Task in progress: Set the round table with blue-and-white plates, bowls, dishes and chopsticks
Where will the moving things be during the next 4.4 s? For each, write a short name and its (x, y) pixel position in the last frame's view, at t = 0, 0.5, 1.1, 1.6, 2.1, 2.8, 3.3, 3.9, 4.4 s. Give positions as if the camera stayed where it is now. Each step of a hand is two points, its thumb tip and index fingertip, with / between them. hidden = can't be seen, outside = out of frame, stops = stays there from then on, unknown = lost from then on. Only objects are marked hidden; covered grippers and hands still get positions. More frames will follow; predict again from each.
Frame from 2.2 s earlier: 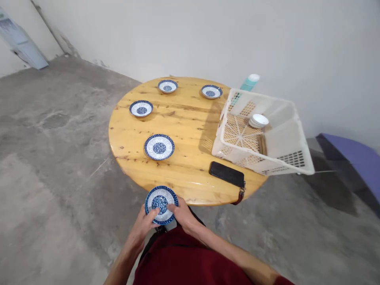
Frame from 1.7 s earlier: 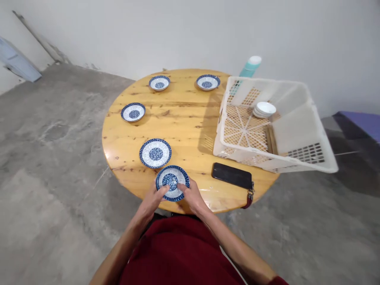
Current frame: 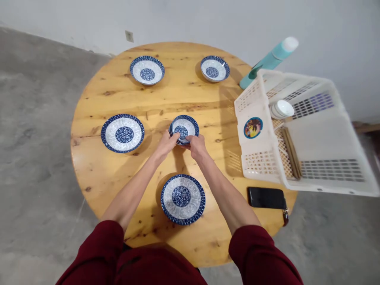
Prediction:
blue-and-white bowl: (184, 129) (179, 121) (180, 120) (180, 119) (195, 118) (190, 198) stops
left hand: (179, 134)/(180, 134) (176, 126)/(177, 127) (170, 117)/(173, 123) (169, 119)/(167, 115) (178, 119)/(184, 106) (179, 197)/(184, 187) (175, 193)/(181, 192) (176, 194)/(181, 196) (177, 192)/(180, 196)
right hand: (185, 138)/(185, 133) (181, 129)/(181, 124) (183, 127)/(183, 125) (190, 122)/(191, 120) unknown

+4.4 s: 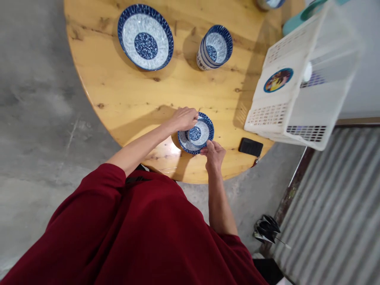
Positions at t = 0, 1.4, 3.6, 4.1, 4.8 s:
blue-and-white bowl: (216, 47) (216, 47) hidden (211, 42) (191, 25)
left hand: (193, 122)/(194, 126) (178, 180)/(174, 171) (141, 6)/(148, 21) (199, 29)/(203, 32) outside
right hand: (208, 140)/(206, 145) (197, 186)/(190, 178) unknown

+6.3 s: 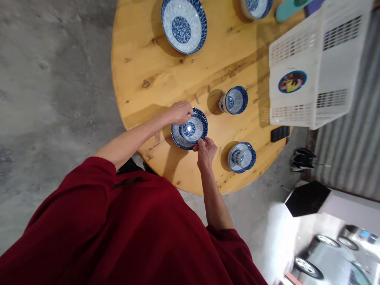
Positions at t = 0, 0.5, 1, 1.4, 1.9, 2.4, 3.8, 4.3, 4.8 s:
blue-and-white bowl: (235, 101) (235, 101) (235, 101) (235, 101) (235, 101) (235, 101) (234, 97) (233, 97) (229, 21)
left hand: (186, 117)/(187, 123) (185, 113)/(183, 116) (167, 127)/(169, 126) (165, 133)/(167, 130) (158, 142)/(159, 138) (105, 81)/(114, 86) (153, 31)/(151, 45) (156, 5)/(157, 23) outside
right hand: (200, 139)/(199, 139) (206, 142)/(203, 142) (188, 162)/(185, 161) (183, 162)/(178, 158) (183, 161)/(178, 157) (143, 119)/(141, 117) (231, 108)/(229, 108) (229, 108)/(228, 106) (224, 31)/(223, 37)

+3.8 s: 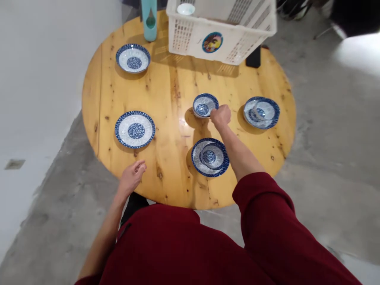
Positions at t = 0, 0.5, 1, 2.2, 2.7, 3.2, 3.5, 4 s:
blue-and-white bowl: (205, 106) (205, 108) (159, 110) (134, 134) (135, 134) (136, 133) (132, 131) (132, 131)
left hand: (145, 166)/(146, 163) (130, 154)/(135, 153) (124, 114)/(129, 120) (126, 128)/(130, 130) (126, 128)/(131, 129) (124, 126)/(130, 126) (115, 117)/(120, 118) (136, 136)/(142, 135)
right hand: (214, 112)/(212, 112) (214, 116)/(211, 115) (167, 117)/(168, 117) (143, 136)/(144, 141) (142, 137)/(145, 141) (142, 135)/(144, 140) (153, 130)/(153, 135) (202, 115)/(199, 117)

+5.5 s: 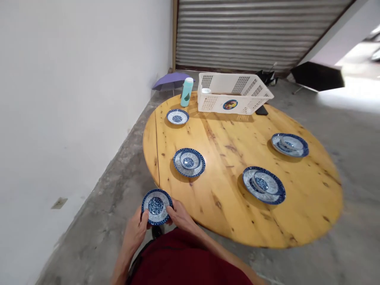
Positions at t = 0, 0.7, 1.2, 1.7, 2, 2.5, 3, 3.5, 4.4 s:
blue-and-white bowl: (157, 207) (147, 169) (156, 140) (164, 127) (173, 112) (179, 114) stops
left hand: (149, 210)/(152, 211) (140, 167)/(143, 170) (149, 137)/(149, 142) (160, 123)/(155, 124) (168, 109)/(166, 113) (176, 109)/(177, 112) stops
right hand: (166, 209)/(165, 210) (155, 173)/(153, 174) (162, 147)/(160, 148) (168, 134)/(166, 137) (177, 116)/(176, 119) (183, 118)/(182, 118) stops

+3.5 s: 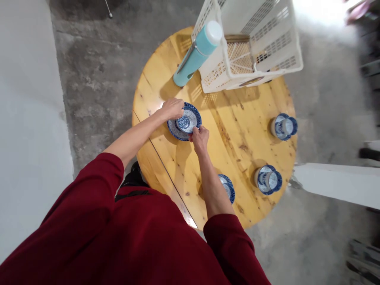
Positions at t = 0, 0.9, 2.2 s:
blue-and-white bowl: (186, 121) (186, 121) (194, 116)
left hand: (181, 112)/(181, 112) (180, 112)/(181, 111) (184, 192)/(187, 191)
right hand: (194, 129)/(193, 129) (194, 128)/(194, 129) (198, 212)/(189, 203)

